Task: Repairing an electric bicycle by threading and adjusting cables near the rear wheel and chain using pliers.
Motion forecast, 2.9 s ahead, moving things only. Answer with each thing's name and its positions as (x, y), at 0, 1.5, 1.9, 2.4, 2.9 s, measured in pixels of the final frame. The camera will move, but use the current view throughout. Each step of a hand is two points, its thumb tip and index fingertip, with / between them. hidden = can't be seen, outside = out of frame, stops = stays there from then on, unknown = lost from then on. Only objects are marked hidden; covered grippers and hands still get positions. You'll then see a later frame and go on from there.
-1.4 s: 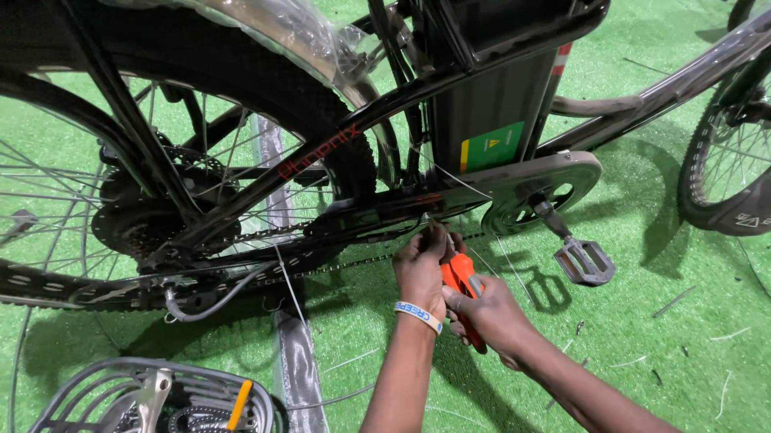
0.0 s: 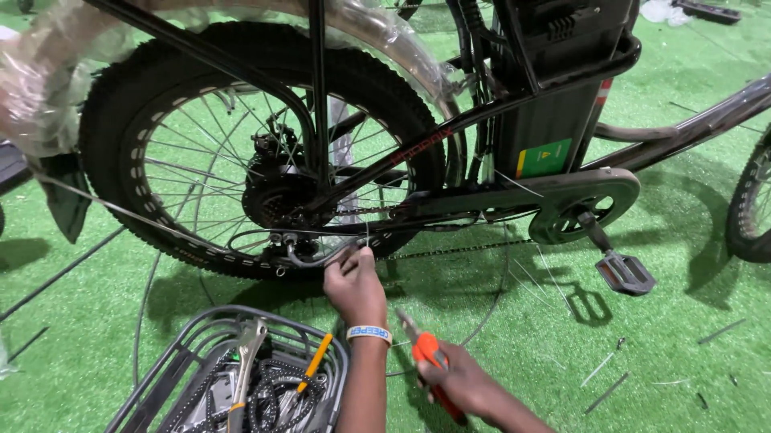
orange-handled pliers: (428, 352) (390, 407) hidden hidden hidden
left hand: (365, 254)/(357, 250) (337, 248)/(340, 242) (385, 253)/(391, 259) (624, 153)/(619, 135) outside
right hand: (422, 365)/(421, 368) (405, 423)/(398, 388) (436, 341)/(431, 325) (658, 148)/(690, 102) outside

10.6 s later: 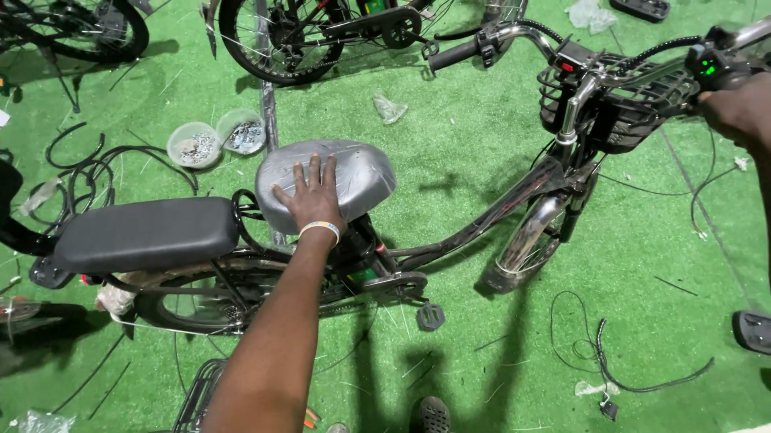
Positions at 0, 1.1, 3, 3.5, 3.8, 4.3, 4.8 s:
black electric bicycle: (359, 259) (364, 258) (360, 259) (362, 260) (367, 262) (378, 260) (379, 259)
right hand: (707, 103)/(721, 114) (690, 100)/(716, 107) unknown

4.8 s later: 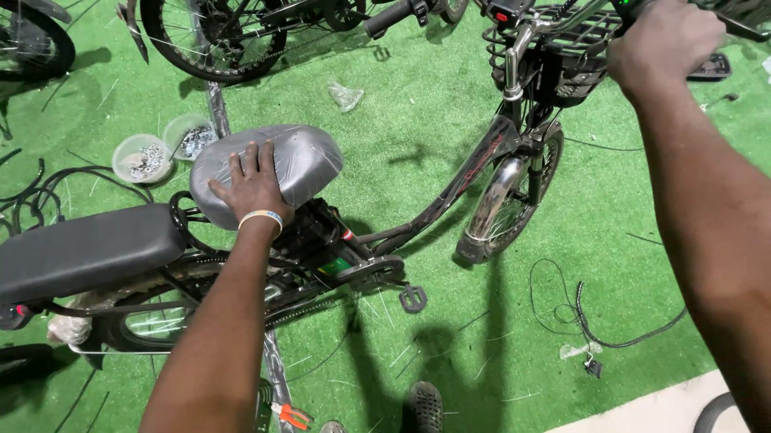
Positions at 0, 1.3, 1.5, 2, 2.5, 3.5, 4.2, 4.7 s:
black electric bicycle: (325, 249) (324, 255) (326, 253) (321, 258) (329, 256) (326, 253) (334, 266) (335, 250)
left hand: (282, 210)/(267, 142) (285, 214)/(271, 146) (285, 212)/(271, 145) (281, 212)/(267, 146) (285, 215)/(269, 145) (301, 214)/(265, 154) (281, 264)/(239, 205) (243, 332)/(215, 286)
right hand: (647, 26)/(662, 43) (632, 50)/(659, 35) (632, 45)/(655, 34) (617, 47)/(659, 36) (621, 43)/(669, 22) (565, 67)/(655, 14) (317, 348)/(330, 333) (278, 396)/(293, 381)

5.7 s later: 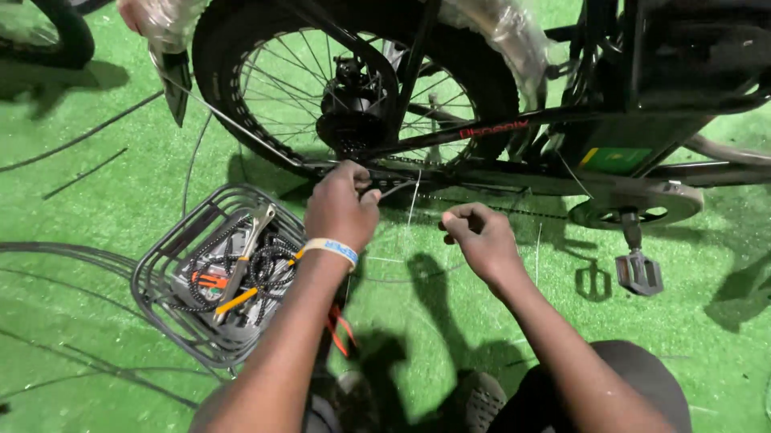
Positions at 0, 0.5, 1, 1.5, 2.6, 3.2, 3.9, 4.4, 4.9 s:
left hand: (375, 199)/(366, 182) (369, 223)/(363, 209) (332, 201)/(335, 203) (354, 221)/(341, 220) (397, 201)/(397, 190) (395, 195)/(402, 172) (394, 183)/(399, 181) (398, 188)/(403, 186) (399, 189)/(401, 185)
right hand: (441, 220)/(445, 219) (411, 221)/(416, 222) (422, 204)/(429, 204) (426, 197)/(430, 194) (413, 199)/(408, 201) (409, 211)/(400, 206) (410, 209)/(405, 196) (410, 208)/(397, 204) (411, 208)/(401, 211)

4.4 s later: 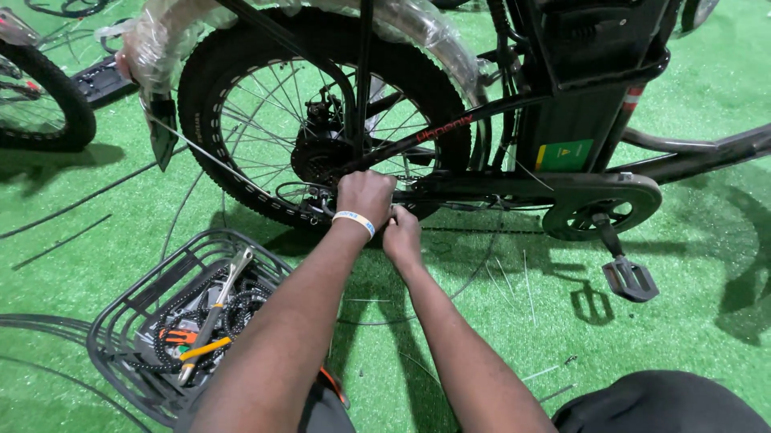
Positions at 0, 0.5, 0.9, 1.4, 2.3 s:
white zip tie: (393, 210) (392, 212) (401, 222) (403, 251) (395, 229)
left hand: (378, 196)/(383, 195) (380, 198)/(381, 195) (385, 201)/(387, 197) (401, 213)/(403, 203) (470, 244)/(469, 242)
right hand: (393, 218)/(380, 215) (394, 219)/(384, 221) (406, 233)/(394, 231) (537, 313)/(555, 316) (467, 273)/(467, 267)

